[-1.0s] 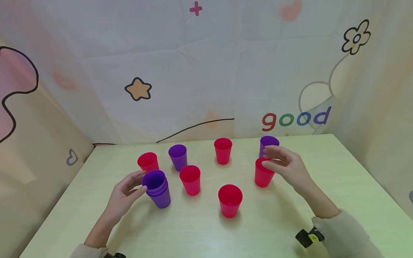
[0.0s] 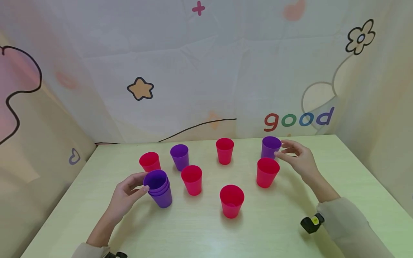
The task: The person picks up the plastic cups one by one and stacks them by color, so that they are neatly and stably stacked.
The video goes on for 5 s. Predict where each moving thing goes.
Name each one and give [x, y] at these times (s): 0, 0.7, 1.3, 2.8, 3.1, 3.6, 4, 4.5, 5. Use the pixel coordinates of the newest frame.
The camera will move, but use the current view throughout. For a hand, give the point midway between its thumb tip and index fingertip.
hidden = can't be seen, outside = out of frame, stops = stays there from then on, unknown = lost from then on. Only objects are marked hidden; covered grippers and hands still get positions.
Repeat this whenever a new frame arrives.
purple plastic cup: [270, 148] [270, 148] [270, 148] [273, 146] [274, 144] [274, 139] [269, 139] [261, 141] [253, 145]
right hand: [276, 144] [273, 141] [271, 142] [276, 137] [276, 135] [276, 130] [271, 130] [264, 133] [256, 136]

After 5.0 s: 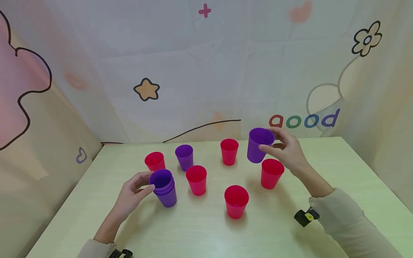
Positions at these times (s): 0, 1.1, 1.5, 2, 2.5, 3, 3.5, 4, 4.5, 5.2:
purple plastic cup: [259, 145] [240, 152] [232, 156] [220, 157] [209, 157] [199, 160] [190, 163] [182, 162] [173, 163] [162, 163]
right hand: [261, 137] [243, 144] [235, 147] [224, 149] [213, 149] [203, 151] [195, 154] [186, 153] [178, 154] [168, 155]

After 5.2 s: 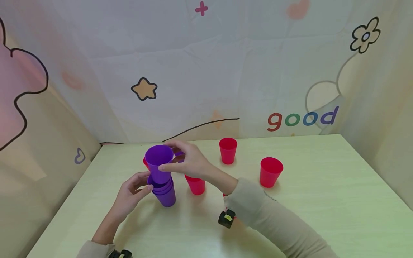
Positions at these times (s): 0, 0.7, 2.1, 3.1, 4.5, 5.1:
purple plastic cup: [160, 163] [158, 168] [159, 178] stops
right hand: [166, 155] [164, 160] [164, 171] [170, 169] [201, 157] [201, 151]

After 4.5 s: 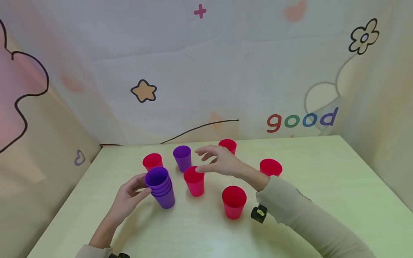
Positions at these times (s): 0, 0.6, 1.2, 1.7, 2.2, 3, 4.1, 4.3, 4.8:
purple plastic cup: [183, 158] [183, 158] [183, 158] [183, 158] [180, 155] [181, 153] [186, 141] stops
right hand: [200, 158] [200, 152] [196, 147] [188, 149] [186, 151] [187, 151] [193, 137] [194, 135] [197, 136]

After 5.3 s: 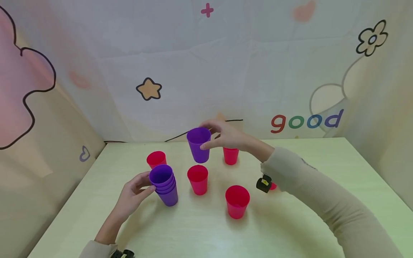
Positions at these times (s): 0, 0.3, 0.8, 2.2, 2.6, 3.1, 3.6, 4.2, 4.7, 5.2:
purple plastic cup: [199, 145] [200, 150] [199, 156] [166, 158] [160, 158] [157, 163] [158, 169] [160, 172] stops
right hand: [202, 138] [204, 142] [202, 148] [171, 151] [165, 151] [163, 156] [163, 164] [165, 168] [166, 170] [176, 164]

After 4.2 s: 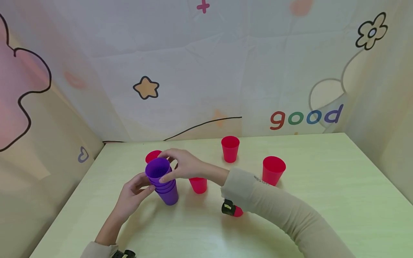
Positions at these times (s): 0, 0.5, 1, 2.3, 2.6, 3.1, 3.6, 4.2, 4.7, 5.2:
left hand: [161, 176] [160, 176] [158, 173] [159, 170] [159, 170] [159, 170] [159, 170] [157, 170] [152, 171] [179, 180]
right hand: [164, 168] [165, 170] [175, 163] [225, 171] [234, 172] [252, 171] [270, 166] [276, 162] stops

